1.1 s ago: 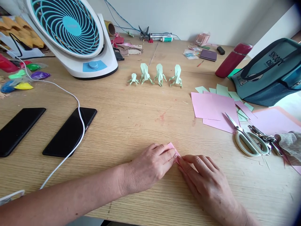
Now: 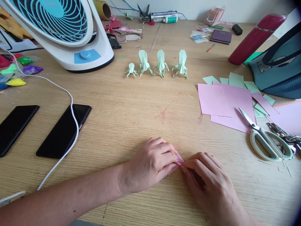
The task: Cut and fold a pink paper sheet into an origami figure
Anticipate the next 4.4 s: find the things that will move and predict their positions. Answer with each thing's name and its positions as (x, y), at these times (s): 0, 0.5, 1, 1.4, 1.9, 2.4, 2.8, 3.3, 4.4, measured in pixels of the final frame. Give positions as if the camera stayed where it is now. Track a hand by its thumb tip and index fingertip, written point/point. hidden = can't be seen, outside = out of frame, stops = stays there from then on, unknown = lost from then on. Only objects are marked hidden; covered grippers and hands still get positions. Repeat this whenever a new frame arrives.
left hand: (179, 165)/(179, 165) (182, 160)/(178, 162) (179, 158)/(178, 161) (178, 160)/(178, 161) (180, 160)/(177, 161) (176, 159)/(175, 159) (176, 159)/(175, 159) (175, 154)/(179, 156) (175, 158)/(179, 156)
right hand: (186, 167)/(184, 171) (186, 167)/(187, 170) (188, 165)/(185, 165) (187, 162)/(189, 167) (185, 162)/(188, 167) (187, 161)/(190, 168) (186, 160)/(190, 168) (185, 160)/(188, 162) (194, 181)/(180, 167)

